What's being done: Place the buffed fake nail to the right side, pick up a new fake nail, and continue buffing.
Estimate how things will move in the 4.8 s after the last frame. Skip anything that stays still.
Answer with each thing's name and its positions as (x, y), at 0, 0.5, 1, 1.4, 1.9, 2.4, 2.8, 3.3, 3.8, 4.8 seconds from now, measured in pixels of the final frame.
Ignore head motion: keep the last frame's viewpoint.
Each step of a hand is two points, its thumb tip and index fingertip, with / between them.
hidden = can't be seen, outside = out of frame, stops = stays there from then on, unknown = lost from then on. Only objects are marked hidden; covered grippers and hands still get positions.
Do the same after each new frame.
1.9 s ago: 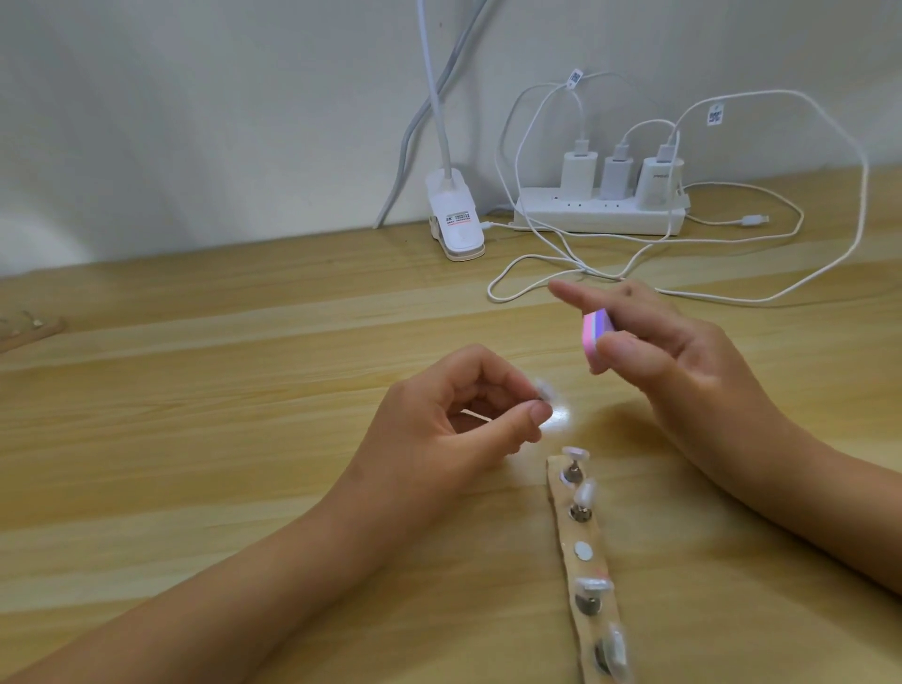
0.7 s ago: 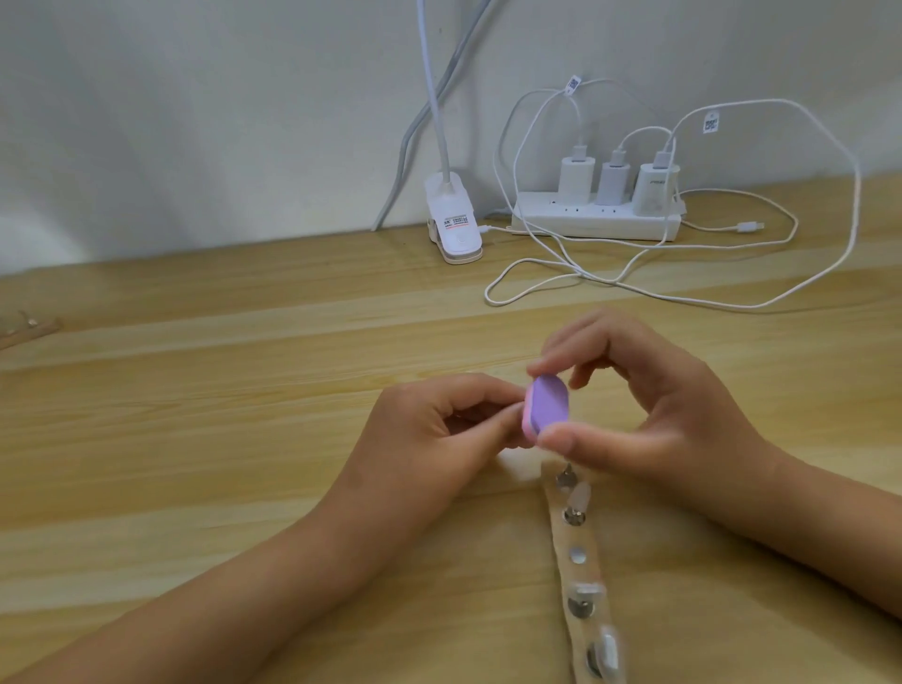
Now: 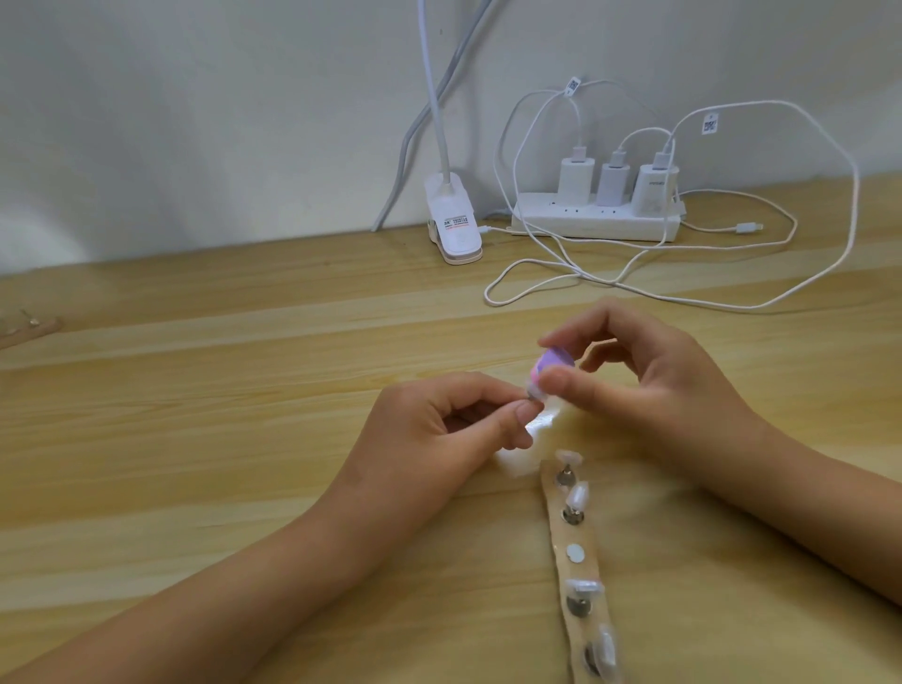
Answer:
pink and purple nail buffer: (550, 369) (544, 374) (542, 379) (542, 383) (551, 377) (543, 387) (550, 356) (558, 344) (554, 354) (554, 357)
fake nail on metal stand: (536, 396) (528, 384) (535, 390) (539, 394) (536, 392) (535, 390) (521, 372) (543, 443) (592, 538) (592, 556)
fake nail on metal stand: (581, 597) (581, 597) (581, 597) (581, 597) (581, 597) (581, 597) (581, 597) (581, 597) (581, 597) (600, 602)
left hand: (537, 411)/(544, 410) (539, 405)/(517, 404) (537, 411)/(519, 407) (541, 414)/(519, 412) (538, 412)/(518, 412) (548, 407)/(516, 408) (526, 392)/(515, 376) (563, 464)/(537, 462) (590, 527)/(572, 520) (605, 593)/(610, 575)
right hand: (531, 379)/(541, 349) (560, 371)/(530, 360) (547, 361)/(533, 337) (555, 366)/(537, 370) (548, 364)/(519, 338) (540, 374)/(533, 391) (560, 338)/(529, 330) (581, 321)/(538, 344) (575, 325)/(531, 352) (574, 329)/(533, 361)

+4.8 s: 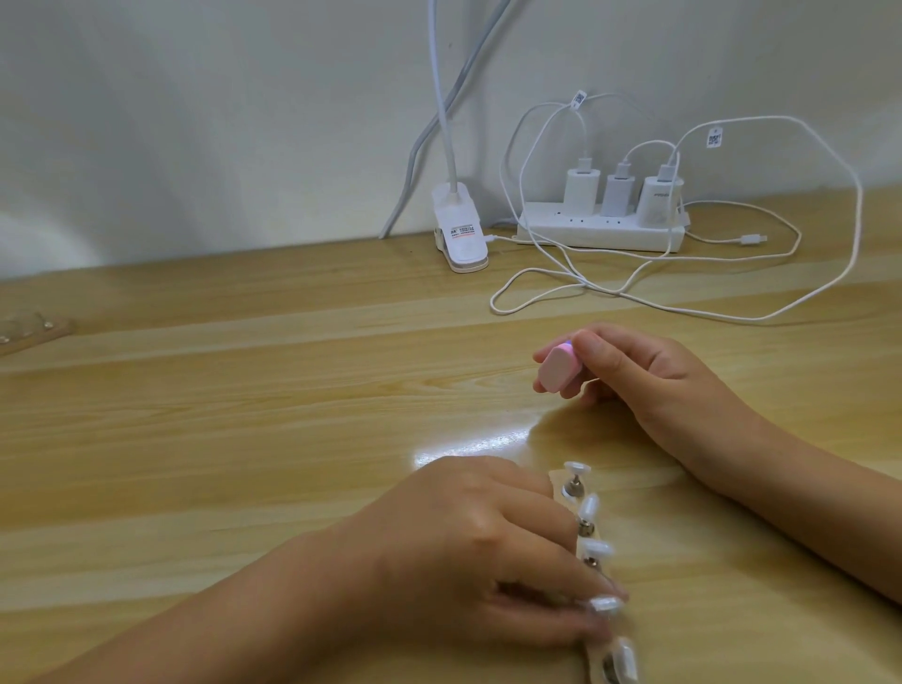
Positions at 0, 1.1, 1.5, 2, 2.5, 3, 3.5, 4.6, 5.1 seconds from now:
pink and purple nail buffer: (560, 367) (542, 382) (544, 388) (544, 399) (546, 405) (548, 401) (547, 394) (546, 379) (550, 368)
fake nail on metal stand: (603, 609) (536, 401) hidden hidden hidden hidden hidden (527, 387) (531, 385)
left hand: (608, 601)/(614, 583) (539, 413)/(550, 418) (537, 414)/(549, 424) (538, 413)/(549, 426) (542, 420)/(554, 434) (542, 421)/(551, 431) (540, 416)/(546, 425) (525, 405)/(532, 416) (532, 399)/(535, 405)
right hand: (579, 340)/(538, 370) (538, 391)/(531, 366) (537, 400)/(525, 370) (536, 411)/(527, 378) (540, 420)/(525, 380) (544, 410)/(531, 383) (542, 404)/(527, 372) (539, 394)/(534, 364) (559, 366)/(537, 362)

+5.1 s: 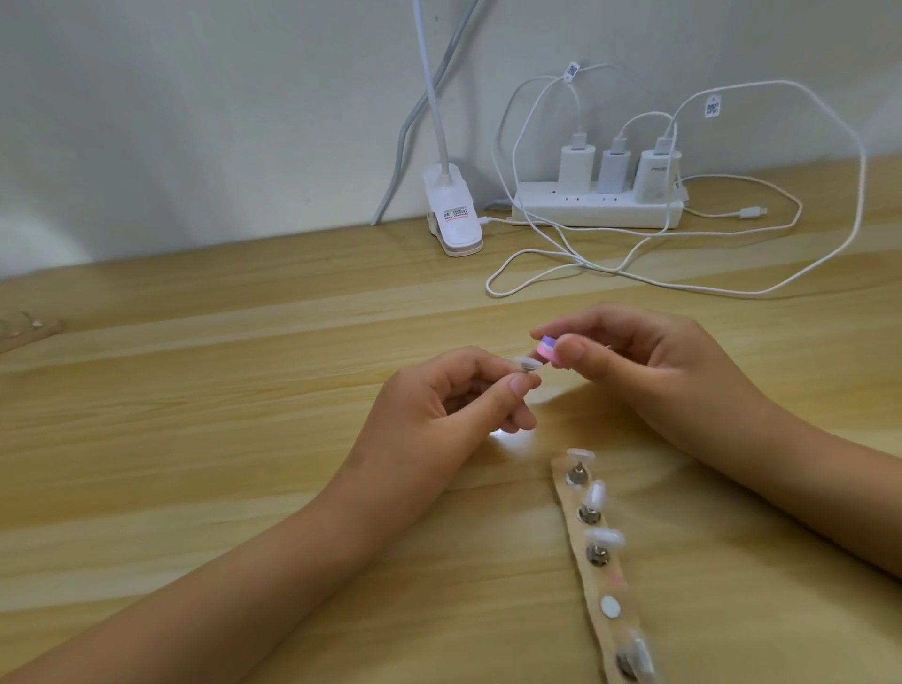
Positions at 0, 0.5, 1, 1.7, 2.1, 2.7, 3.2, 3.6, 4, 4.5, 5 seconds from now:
pink and purple nail buffer: (548, 348) (545, 365) (546, 358) (557, 356) (552, 355) (579, 320) (566, 328) (551, 317) (546, 337) (539, 353) (544, 351)
fake nail on metal stand: (528, 365) (535, 379) (540, 372) (541, 375) (539, 370) (547, 372) (513, 380) (530, 376) (526, 366) (531, 376) (533, 373)
left hand: (530, 380)/(534, 387) (539, 388)/(499, 358) (538, 391)/(489, 376) (538, 392)/(529, 382) (538, 384)/(530, 385) (541, 392)/(544, 369) (531, 391)/(546, 379) (537, 396)/(545, 378) (525, 385)/(549, 384) (538, 393)/(521, 326) (541, 396)/(520, 328)
right hand: (557, 345)/(535, 342) (555, 330)/(533, 368) (567, 337)/(531, 355) (558, 326)/(535, 358) (557, 330)/(525, 346) (606, 280)/(548, 289) (597, 299)/(536, 311) (564, 346)/(533, 282) (579, 314)/(534, 313) (561, 339)/(522, 328) (562, 347)/(527, 336)

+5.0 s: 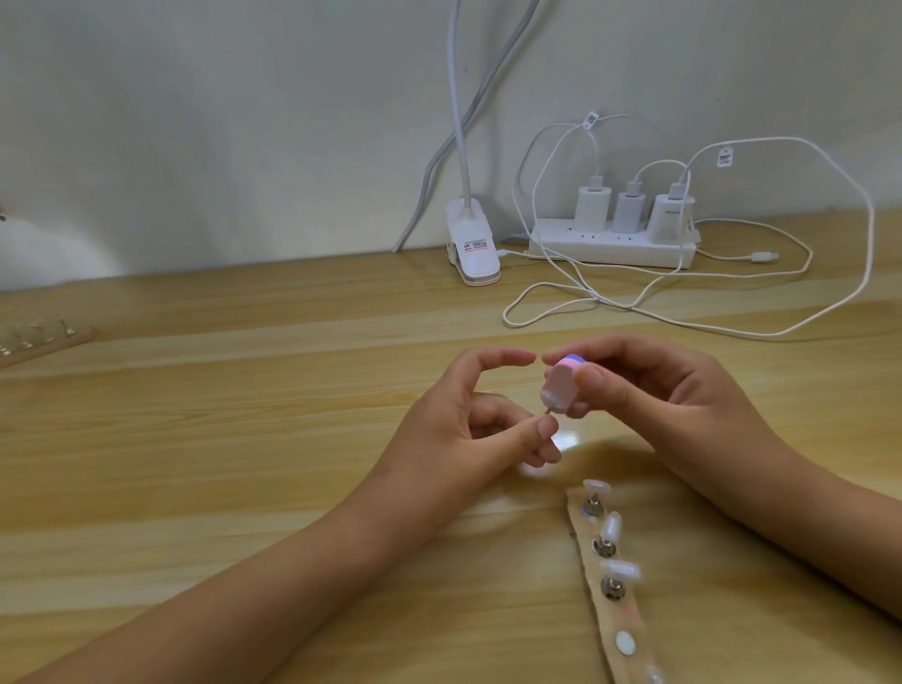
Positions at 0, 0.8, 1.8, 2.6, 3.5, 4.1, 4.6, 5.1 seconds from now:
pink and purple nail buffer: (564, 382) (565, 394) (560, 402) (563, 401) hidden hidden (571, 370) (562, 393)
left hand: (559, 426)/(539, 359) (560, 434)/(540, 365) (558, 433)/(544, 376) (552, 424)/(540, 382) unknown
right hand: (582, 380)/(547, 367) (569, 386)/(546, 379) (564, 393)/(541, 386) (571, 392)/(551, 390) unknown

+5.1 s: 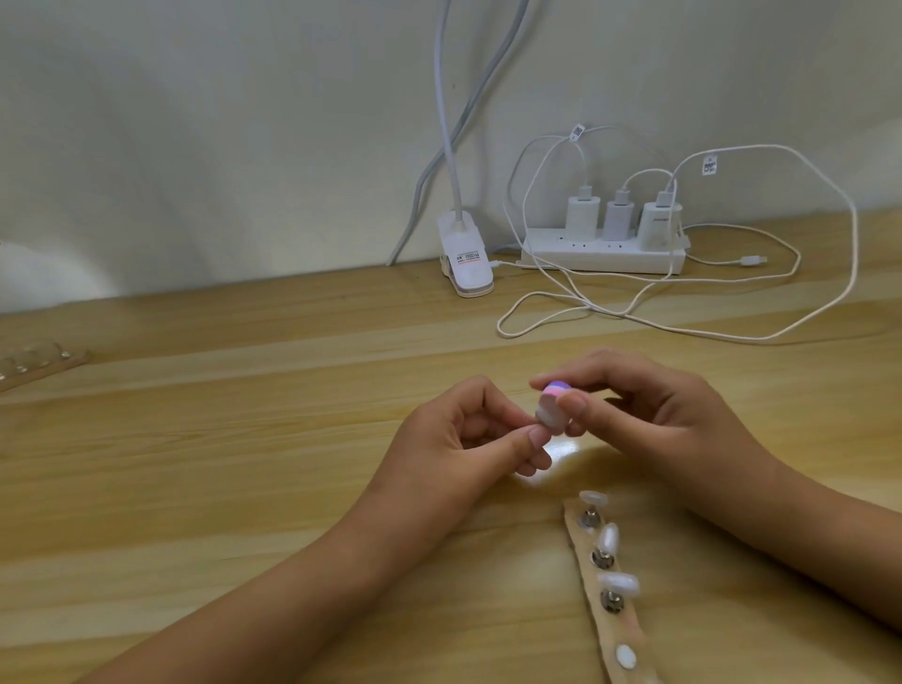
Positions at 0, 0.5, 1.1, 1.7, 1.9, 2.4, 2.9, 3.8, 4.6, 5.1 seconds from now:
pink and purple nail buffer: (555, 405) (562, 397) (555, 406) (555, 407) (552, 412) (567, 390) (564, 387) (547, 414) (551, 407) (560, 393)
right hand: (562, 401)/(537, 385) (566, 395)/(544, 379) (561, 400)/(541, 387) (570, 397)/(545, 381) (568, 401)/(540, 386) (572, 386)/(548, 372) (580, 389)/(550, 370) (562, 406)/(533, 395) (568, 399)/(537, 383) (572, 394)/(546, 381)

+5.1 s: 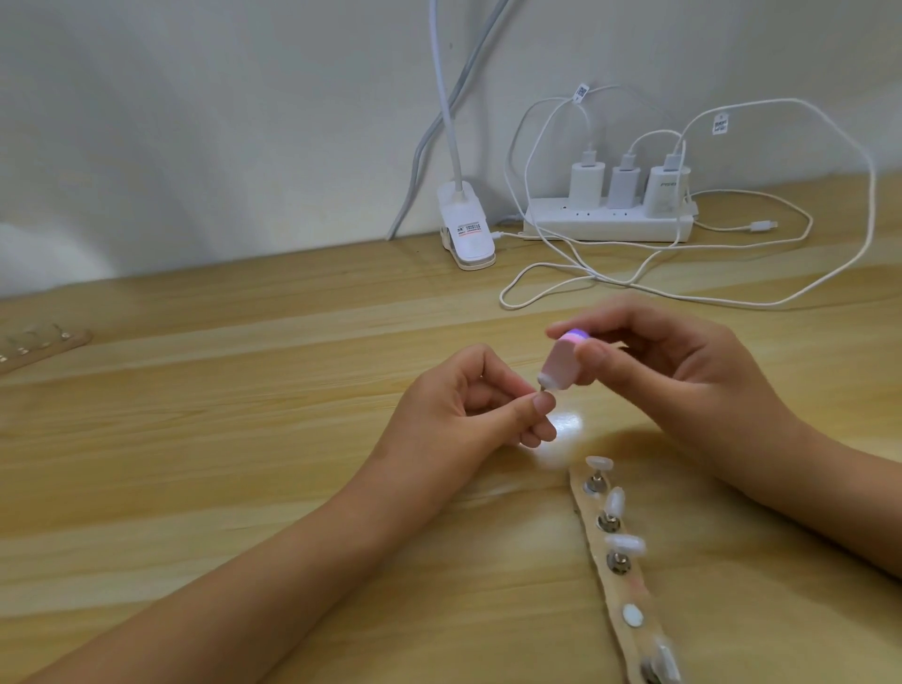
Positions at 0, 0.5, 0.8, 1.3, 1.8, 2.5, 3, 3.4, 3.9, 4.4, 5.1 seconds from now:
pink and purple nail buffer: (565, 358) (556, 380) (566, 360) (573, 350) (570, 355) (569, 358) (569, 361) (569, 358) (585, 322) (569, 361) (563, 357)
fake nail on metal stand: (547, 384) (551, 390) (548, 381) (664, 593) (635, 596) (615, 542) stops
fake nail on metal stand: (661, 664) (661, 664) (661, 664) (661, 664) (661, 664) (661, 664) (635, 603) (585, 500) (531, 387) (543, 377) (544, 376)
cardboard nail holder strip: (619, 574) (619, 574) (619, 574) (619, 574) (619, 574) (592, 521) stops
left hand: (556, 403)/(528, 402) (558, 407)/(529, 408) (554, 399)/(529, 390) (649, 550)/(643, 551) (634, 571)/(604, 558) (604, 523)/(548, 526) (611, 565)/(656, 533) (644, 570)/(632, 569) (530, 365)/(557, 345) (542, 395)/(533, 335) (538, 387)/(505, 353)
right hand: (577, 359)/(550, 347) (564, 369)/(543, 356) (574, 344)/(550, 348) (593, 317)/(564, 337) (587, 325)/(553, 346) (587, 327)/(553, 344) (586, 329)/(554, 347) (589, 329)/(551, 346) (609, 292)/(574, 298) (563, 391)/(555, 318) (553, 383)/(553, 343)

